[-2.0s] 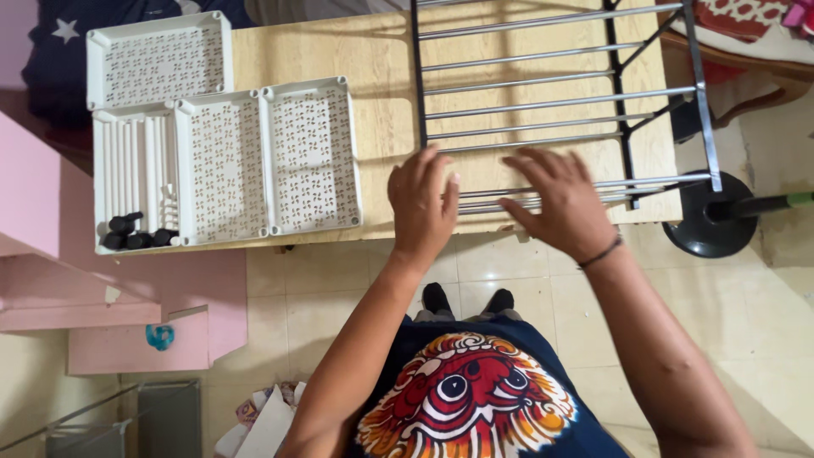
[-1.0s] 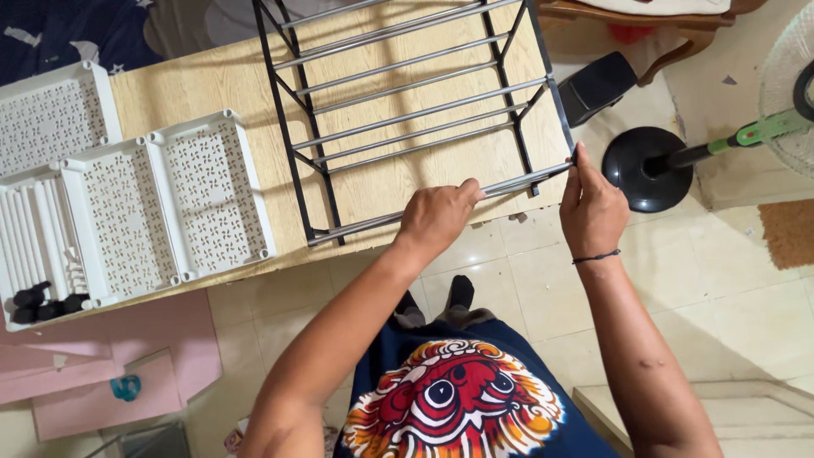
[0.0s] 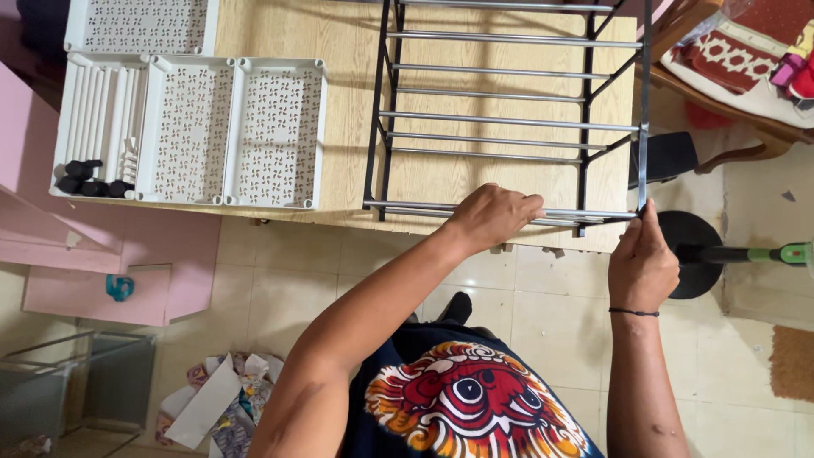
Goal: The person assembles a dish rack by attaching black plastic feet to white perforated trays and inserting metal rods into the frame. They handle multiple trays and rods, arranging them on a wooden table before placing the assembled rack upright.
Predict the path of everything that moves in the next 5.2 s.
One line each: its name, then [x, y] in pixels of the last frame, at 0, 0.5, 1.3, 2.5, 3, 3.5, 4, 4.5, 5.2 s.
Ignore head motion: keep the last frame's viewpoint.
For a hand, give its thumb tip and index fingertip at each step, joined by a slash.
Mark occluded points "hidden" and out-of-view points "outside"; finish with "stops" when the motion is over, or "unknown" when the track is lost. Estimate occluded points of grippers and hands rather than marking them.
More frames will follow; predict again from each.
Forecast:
silver metal rod: [502, 210] [504, 209] [491, 205] [386, 141] [241, 73] [178, 58] [183, 68] [213, 87] [209, 95]
black rack with metal rods: [502, 108] [505, 104] [497, 99] [481, 83] stops
left hand: [540, 212]/[524, 212] [529, 208]/[521, 211] [520, 209]/[506, 210] [327, 223]/[328, 185] [226, 228]/[225, 204] [162, 181]/[159, 182] [171, 175]/[164, 170] [174, 185]/[171, 175] [173, 182]/[168, 179]
right hand: [636, 220]/[648, 200] [637, 217]/[649, 198] [618, 212]/[629, 192] [352, 176]/[363, 158] [193, 57]/[200, 54] [128, 17]/[140, 10] [138, 39]/[149, 34] [183, 52]/[193, 50] [169, 73]/[182, 52]

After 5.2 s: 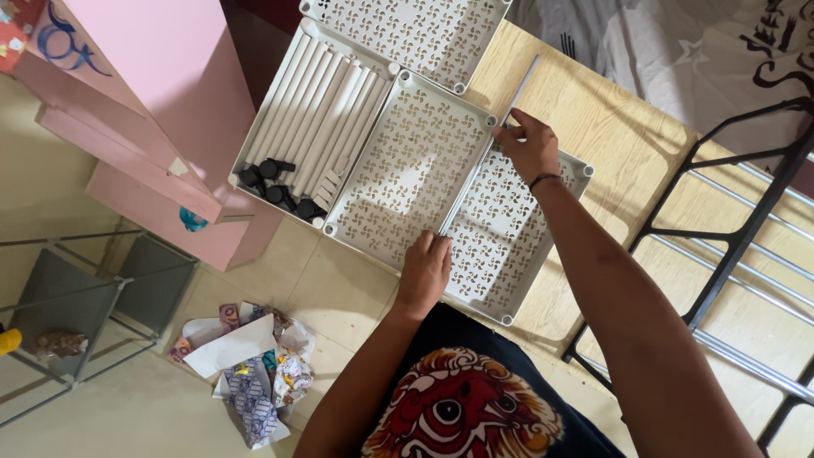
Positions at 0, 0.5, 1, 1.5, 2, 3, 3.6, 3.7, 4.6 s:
black rack with metal rods: [738, 286] [738, 286] [738, 286] [738, 286] [774, 311] outside outside outside outside
left hand: [449, 249]/[447, 244] [454, 264]/[451, 254] [508, 327]/[506, 317] [647, 412]/[650, 402] [687, 404]/[670, 379] [653, 401]/[646, 388] [650, 403]/[643, 375] [621, 393]/[631, 365] [729, 310]/[704, 309]
right hand: [497, 131]/[514, 110] [486, 190]/[491, 176] [559, 355]/[560, 335] [687, 442]/[690, 425] outside/[702, 447] [709, 447]/[703, 430] [720, 454]/[717, 431] [743, 453]/[744, 429] [779, 353]/[769, 365]

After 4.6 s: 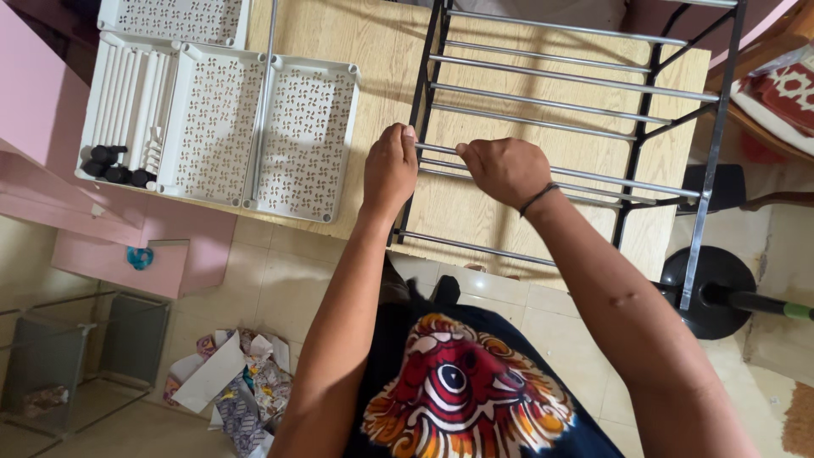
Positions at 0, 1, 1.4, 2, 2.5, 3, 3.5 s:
black rack with metal rods: [560, 125] [559, 121] [552, 116] [550, 113] [554, 110] [551, 105] [545, 110]
left hand: [409, 129]/[410, 141] [410, 126]/[412, 138] [407, 124]/[411, 139] [400, 120]/[411, 137] [441, 146]/[434, 130] [443, 147]/[438, 138] [449, 151]/[434, 147]
right hand: [459, 147]/[479, 165] [435, 145]/[439, 159] [422, 148]/[431, 143] [425, 144]/[433, 148] [444, 158]/[445, 132] [662, 194]/[715, 149] [691, 199]/[715, 161]

